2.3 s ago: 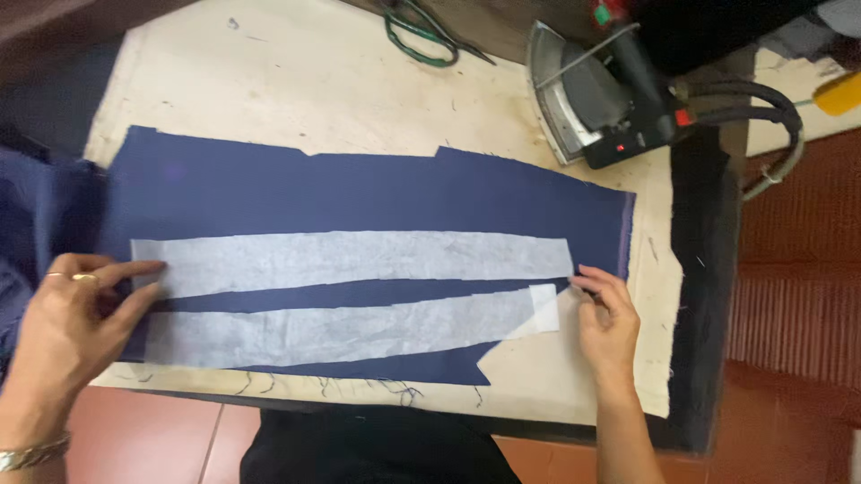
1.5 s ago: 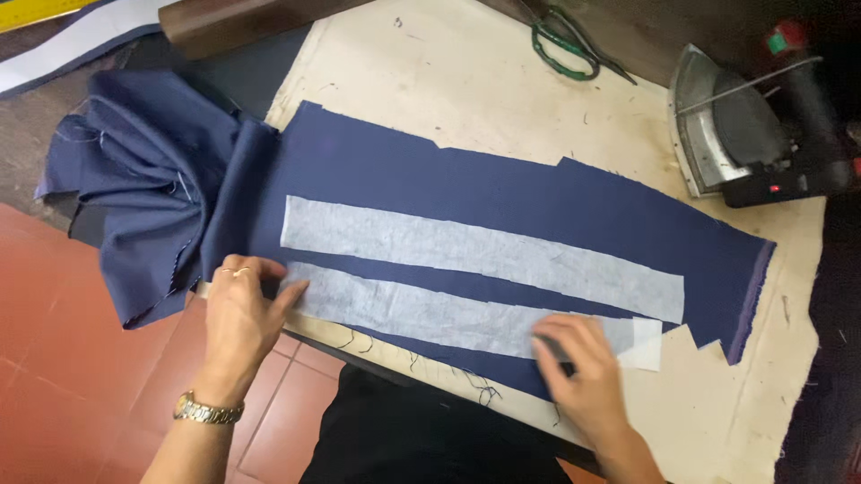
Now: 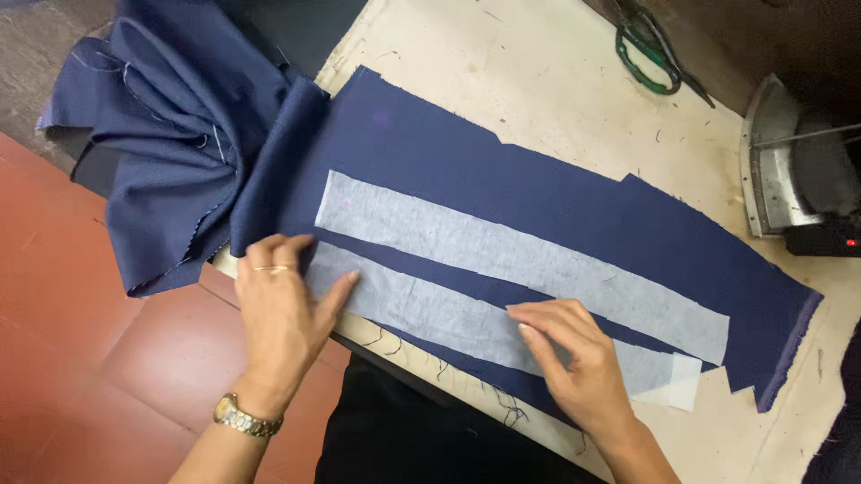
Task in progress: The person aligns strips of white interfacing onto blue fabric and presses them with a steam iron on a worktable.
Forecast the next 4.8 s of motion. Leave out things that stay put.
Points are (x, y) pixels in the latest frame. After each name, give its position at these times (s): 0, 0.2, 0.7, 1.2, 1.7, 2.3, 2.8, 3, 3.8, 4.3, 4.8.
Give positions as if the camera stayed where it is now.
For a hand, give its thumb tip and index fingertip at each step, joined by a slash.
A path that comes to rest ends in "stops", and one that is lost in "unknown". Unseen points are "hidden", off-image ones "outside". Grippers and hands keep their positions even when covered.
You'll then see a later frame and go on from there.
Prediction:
white interfacing strip: (491, 332) (487, 331) (551, 352) (552, 354) (549, 352) (554, 352) (553, 354) (507, 331) (499, 338) (472, 336) (442, 329)
left hand: (355, 275)/(308, 237) (349, 271)/(335, 270) (390, 294)/(382, 287) (399, 288)/(378, 288) (417, 312)/(380, 289) (394, 317)/(414, 306) (413, 323)/(409, 310) (363, 298)/(352, 266) (453, 294)/(426, 295) (358, 281)/(345, 273) (312, 272)/(291, 276)
right hand: (524, 331)/(508, 316) (507, 330)/(492, 318) (426, 365)/(419, 340) (417, 377)/(409, 334) (418, 377)/(416, 345) (440, 371)/(440, 346) (457, 412)/(423, 390) (484, 400)/(461, 355) (448, 408)/(475, 391) (652, 379)/(645, 384) (678, 395)/(680, 392)

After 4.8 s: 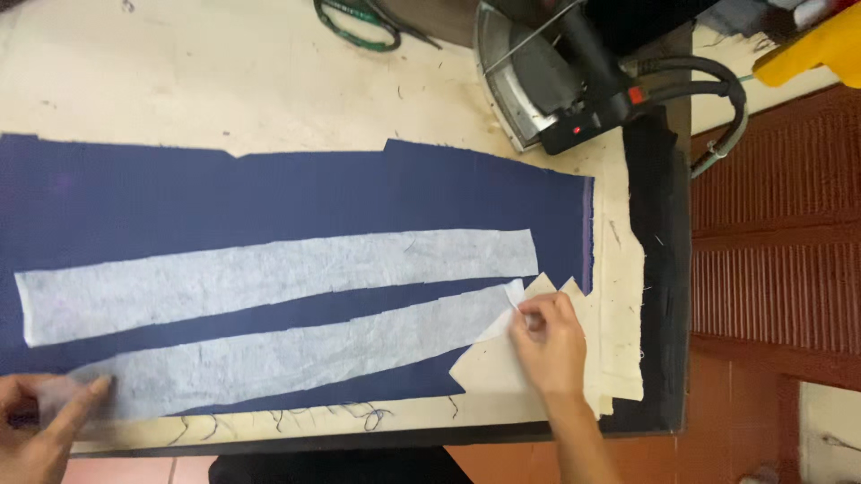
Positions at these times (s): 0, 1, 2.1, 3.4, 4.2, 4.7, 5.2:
white interfacing strip: (303, 359) (374, 214) (386, 202) (386, 202) (376, 205) (385, 219) (366, 219)
white interfacing strip: (296, 269) (296, 269) (323, 263) (301, 320) stops
left hand: (103, 380)/(75, 398) (178, 183)/(163, 163) (75, 305)/(40, 311) (11, 361)/outside (169, 166)/(147, 168) (143, 191)/(117, 178) (137, 186)/(113, 174)
right hand: (518, 315)/(519, 312) (584, 212)/(583, 209) (525, 257)/(532, 259) (549, 311)/(550, 301) (589, 216)/(595, 216) (586, 211)/(594, 208) (574, 213)/(584, 208)

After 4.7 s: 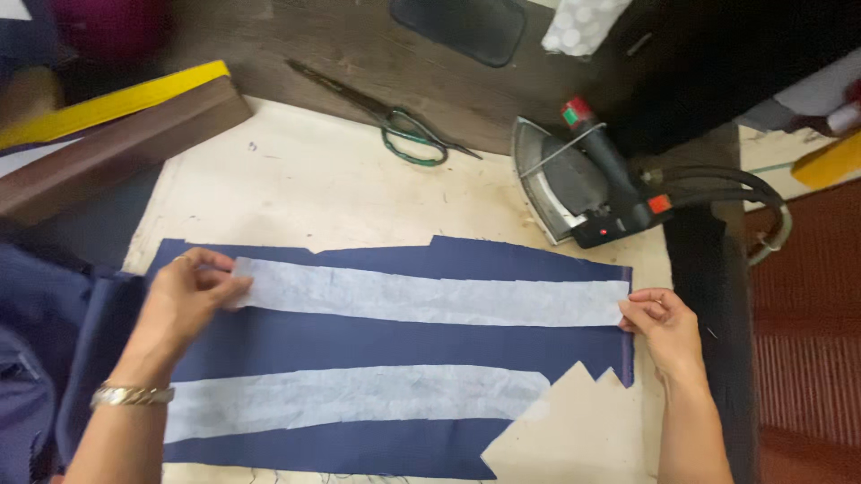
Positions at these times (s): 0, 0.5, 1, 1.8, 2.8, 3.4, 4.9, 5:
white interfacing strip: (430, 300) (415, 298) (408, 300) (435, 301) (428, 296) (407, 299) (441, 301) (439, 299)
left hand: (247, 281)/(232, 272) (243, 275)/(229, 266) (234, 277)/(219, 264) (244, 275)/(231, 266) (239, 274)/(217, 259) (239, 281)/(223, 264) (249, 275)/(241, 267) (251, 275)/(241, 268)

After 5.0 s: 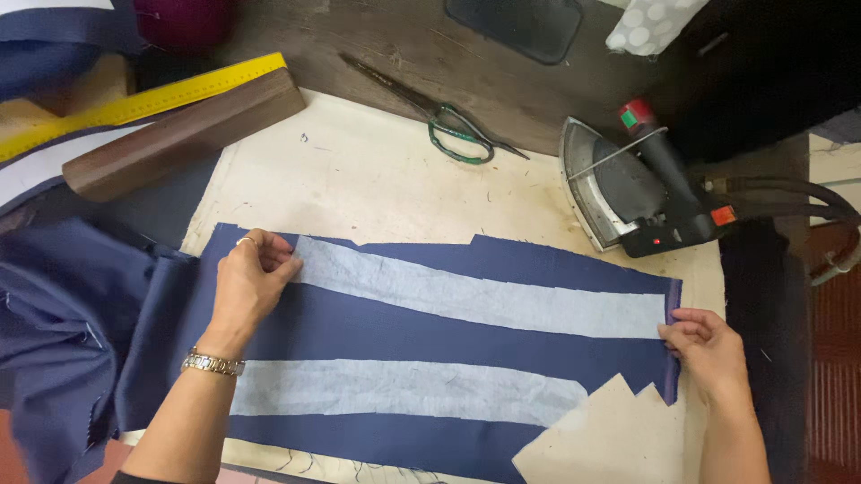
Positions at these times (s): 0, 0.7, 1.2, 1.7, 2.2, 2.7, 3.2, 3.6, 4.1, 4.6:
white interfacing strip: (475, 300) (469, 297) (459, 294) (465, 297) (476, 298) (465, 297) (454, 293) (461, 294) stops
left hand: (296, 264)/(287, 257) (389, 311)/(386, 265) (408, 332)/(411, 272) (354, 299)/(343, 250) (303, 268)/(288, 273) (289, 262)/(274, 270) (279, 262)/(254, 260) (301, 264)/(280, 239) (420, 342)/(426, 285) (380, 326)/(370, 268)
right hand: (660, 327)/(671, 315) (666, 327)/(684, 316) (660, 331)/(653, 308) (636, 338)/(632, 325) (641, 342)/(632, 328) (638, 340)/(630, 326) (690, 347)/(675, 327) (655, 340)/(637, 326) (543, 356)/(531, 333) (536, 358)/(525, 337)

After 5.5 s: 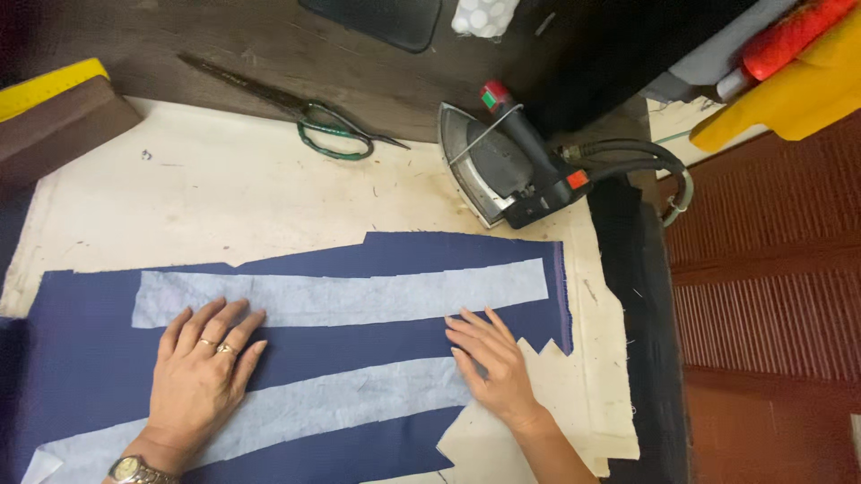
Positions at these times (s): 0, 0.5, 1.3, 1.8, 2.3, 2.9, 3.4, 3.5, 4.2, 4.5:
steam iron: (506, 161) (502, 168) (512, 205) (523, 290) (535, 291) (634, 304) (515, 283) (499, 283) (441, 297) (405, 307)
left hand: (263, 342)/(260, 311) (258, 351)/(259, 318) (263, 345)/(262, 316) (265, 346)/(263, 317) (263, 345)/(264, 314) (262, 346)/(262, 317) (260, 347)/(260, 318) (260, 345)/(265, 322) (248, 341)/(245, 314) (217, 337)/(210, 311)
right hand: (455, 348)/(446, 335) (513, 148)/(525, 132) (513, 148)/(562, 208) (532, 305)/(560, 280) (541, 307)/(576, 290) (645, 294)/(657, 286) (528, 290)/(559, 276) (517, 294)/(549, 278) (448, 305)/(489, 289) (414, 314)/(456, 298)

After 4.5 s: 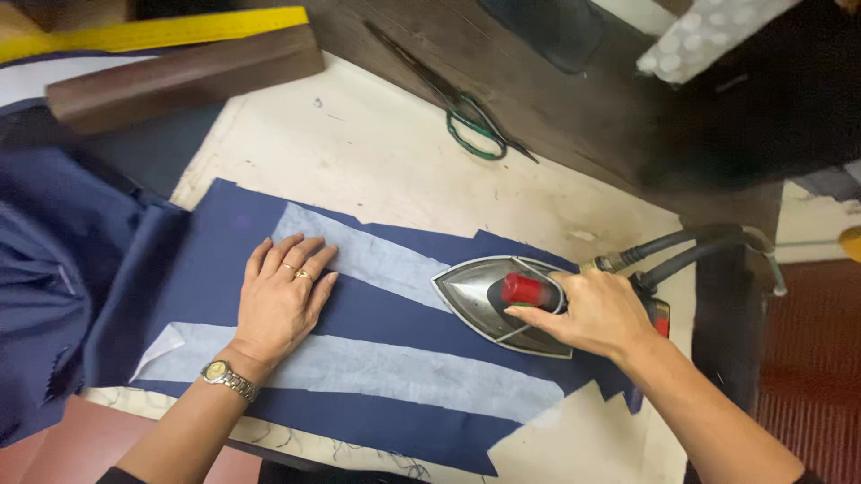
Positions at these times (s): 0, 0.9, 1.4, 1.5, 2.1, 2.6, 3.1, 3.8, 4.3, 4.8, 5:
steam iron: (518, 304) (398, 282) (322, 264) (307, 258) (297, 260) (452, 297) (586, 324) stops
navy blue fabric: (229, 276) (229, 276) (229, 276) (229, 276) (229, 276) (229, 276) (229, 276) (234, 273) (193, 274) (206, 273) (211, 272)
left hand: (333, 274)/(334, 249) (282, 255)/(282, 241) (173, 259)/(180, 240) (142, 269)/(150, 252) (136, 264)/(146, 275) (147, 265)/(158, 276) (109, 274)/(117, 305) (36, 250)/outside outside unknown
right hand: (519, 314)/(560, 312) (389, 276)/(438, 280) (301, 255)/(372, 262) (282, 249)/(355, 252) (261, 241)/(344, 245) (434, 296)/(498, 296) (584, 337)/(621, 321) (443, 355)/(443, 365) (385, 411)/(388, 425) (380, 416)/(390, 425) (377, 413)/(386, 424)

